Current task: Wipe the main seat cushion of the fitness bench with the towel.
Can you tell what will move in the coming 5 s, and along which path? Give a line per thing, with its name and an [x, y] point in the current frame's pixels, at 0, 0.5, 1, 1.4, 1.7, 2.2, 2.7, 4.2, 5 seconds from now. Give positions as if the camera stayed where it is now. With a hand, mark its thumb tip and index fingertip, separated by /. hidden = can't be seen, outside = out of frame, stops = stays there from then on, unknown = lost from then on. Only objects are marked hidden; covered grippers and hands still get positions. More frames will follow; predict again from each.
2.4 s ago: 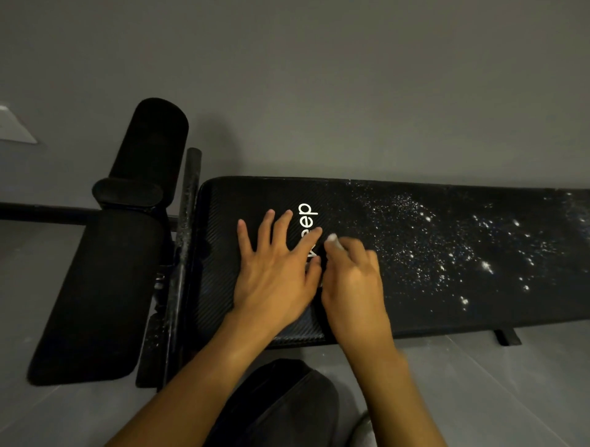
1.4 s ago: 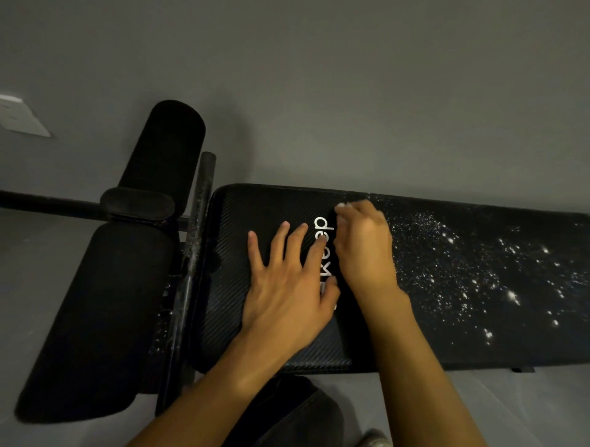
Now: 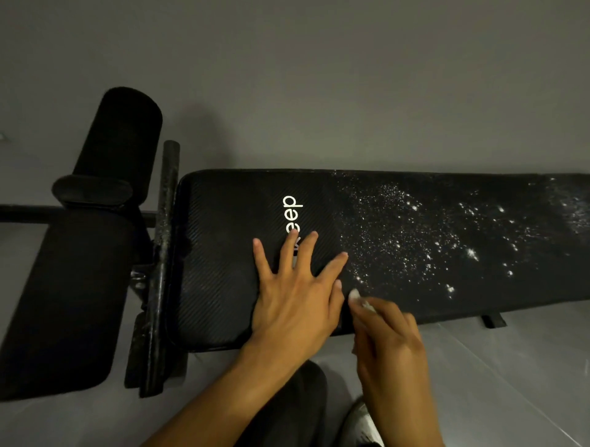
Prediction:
small white towel: [360, 300] [361, 260] [348, 248] [345, 236] [341, 219] [330, 206] [320, 195] [383, 277] [369, 237]
left hand: [335, 282]/[336, 253] [333, 282]/[336, 252] [330, 283]/[330, 256] [330, 286]/[324, 250] [333, 281]/[326, 244] [327, 272]/[316, 235] [328, 272]/[313, 240] [353, 286]/[348, 257] [349, 267]/[346, 233]
right hand: [359, 329]/[353, 301] [361, 282]/[354, 263] [349, 270]/[342, 252] [349, 263]/[344, 240] [347, 240]/[339, 225] [338, 231]/[331, 207] [328, 205]/[320, 193] [378, 304]/[376, 276] [367, 266]/[359, 241]

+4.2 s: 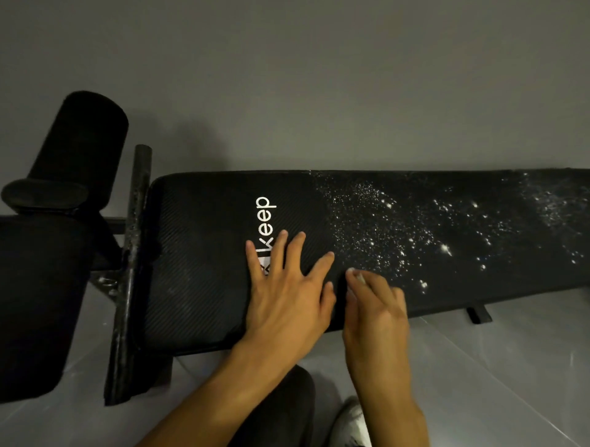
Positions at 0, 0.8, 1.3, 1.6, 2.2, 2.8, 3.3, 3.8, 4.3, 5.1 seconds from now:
small white towel: [356, 275] [342, 235] [340, 241] [336, 212] [333, 226] [320, 170] [292, 174] [299, 200] [331, 270] [381, 278]
left hand: [325, 284]/[322, 256] [322, 265]/[319, 232] [324, 268]/[318, 234] [319, 248]/[313, 220] [310, 237]/[306, 211] [309, 239]/[301, 211] [309, 239]/[287, 211] [305, 240]/[282, 211] [303, 240]/[298, 217] [341, 266]/[338, 237]
right hand: [351, 302]/[348, 274] [341, 264]/[332, 240] [344, 264]/[335, 242] [338, 235]/[330, 218] [330, 250]/[323, 232] [317, 187]/[312, 177] [298, 184]/[289, 182] [306, 220]/[291, 205] [332, 299]/[323, 266] [376, 303]/[371, 275]

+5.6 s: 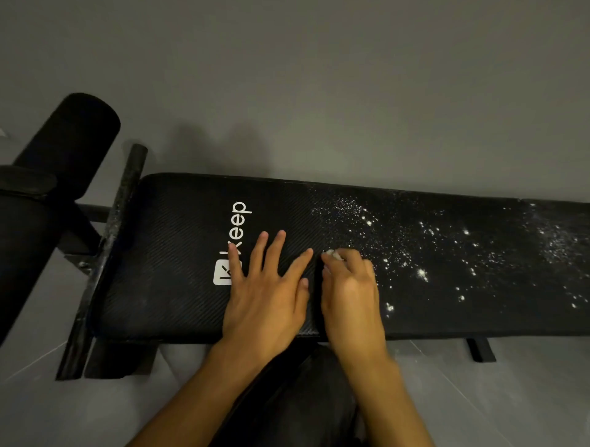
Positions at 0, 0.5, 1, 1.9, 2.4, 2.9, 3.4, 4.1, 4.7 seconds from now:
small white towel: [334, 254] [323, 264] [321, 260] [313, 216] [317, 184] [320, 264] [359, 277] [347, 257] [336, 249]
left hand: [303, 278]/[305, 248] [302, 278]/[303, 245] [297, 246]/[299, 221] [292, 247]/[293, 222] [291, 248]/[287, 221] [284, 247]/[287, 225] [305, 273]/[306, 250] [318, 275]/[317, 244] [316, 276]/[316, 246]
right hand: [328, 280]/[325, 256] [320, 290]/[313, 267] [320, 291]/[311, 262] [317, 244]/[309, 221] [321, 203]/[313, 189] [321, 304]/[311, 264] [352, 314]/[349, 276] [346, 291]/[340, 258] [336, 277]/[329, 252]

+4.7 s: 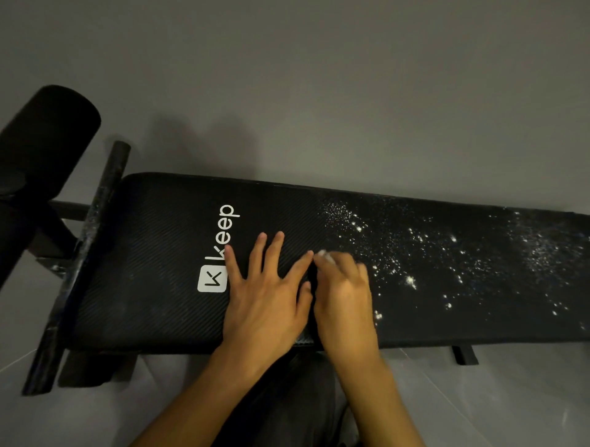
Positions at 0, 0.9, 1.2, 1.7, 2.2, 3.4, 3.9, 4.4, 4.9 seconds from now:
small white towel: [325, 255] [321, 244] [322, 198] [314, 204] [323, 300] [403, 312] [361, 303] [365, 285] [357, 259]
left hand: [305, 283]/[305, 252] [302, 263]/[302, 233] [300, 264]/[300, 235] [290, 260]/[286, 231] [291, 267]/[295, 243] [331, 290]/[330, 259] stops
right hand: [325, 284]/[318, 258] [319, 269]/[314, 245] [318, 219]/[317, 201] [317, 224]/[308, 206] [323, 337]/[315, 299] [397, 339]/[393, 311] [356, 332]/[352, 302] [358, 305]/[354, 283] [349, 280]/[346, 261]

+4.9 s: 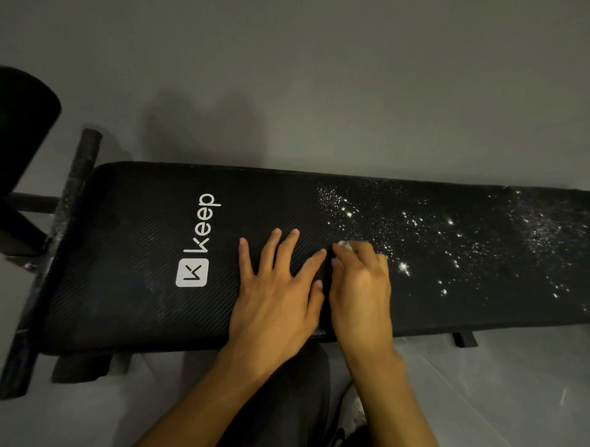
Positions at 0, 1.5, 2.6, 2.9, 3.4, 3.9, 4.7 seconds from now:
small white towel: [346, 246] [326, 225] [305, 188] [317, 242] [356, 276] [362, 294] [358, 252]
left hand: [316, 281]/[317, 250] [300, 240]/[303, 211] [290, 241]/[287, 211] [290, 246]/[294, 220] [300, 247]/[300, 220] [338, 269]/[336, 233] [337, 265]/[339, 234]
right hand: [338, 268]/[334, 249] [330, 231]/[320, 222] [315, 202]/[303, 195] [320, 252]/[314, 230] [355, 281]/[358, 261] [363, 299]/[358, 277] [359, 263]/[356, 243]

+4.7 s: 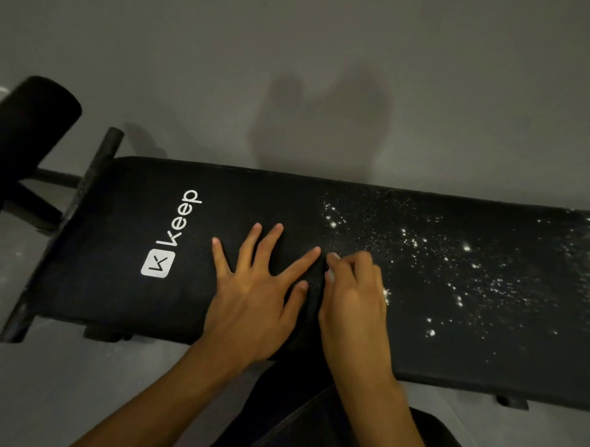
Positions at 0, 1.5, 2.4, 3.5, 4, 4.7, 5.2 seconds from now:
small white towel: [331, 269] [317, 234] [305, 221] [302, 296] [346, 312] [341, 287] [336, 245]
left hand: [301, 280]/[313, 246] [289, 273]/[296, 240] [288, 283]/[287, 246] [276, 279]/[291, 248] [281, 280]/[298, 251] [306, 273]/[320, 233] [303, 270]/[315, 235]
right hand: [330, 282]/[331, 259] [307, 255]/[316, 236] [305, 227]/[313, 211] [299, 297]/[300, 279] [340, 322]/[346, 299] [337, 292]/[344, 273] [336, 256]/[341, 240]

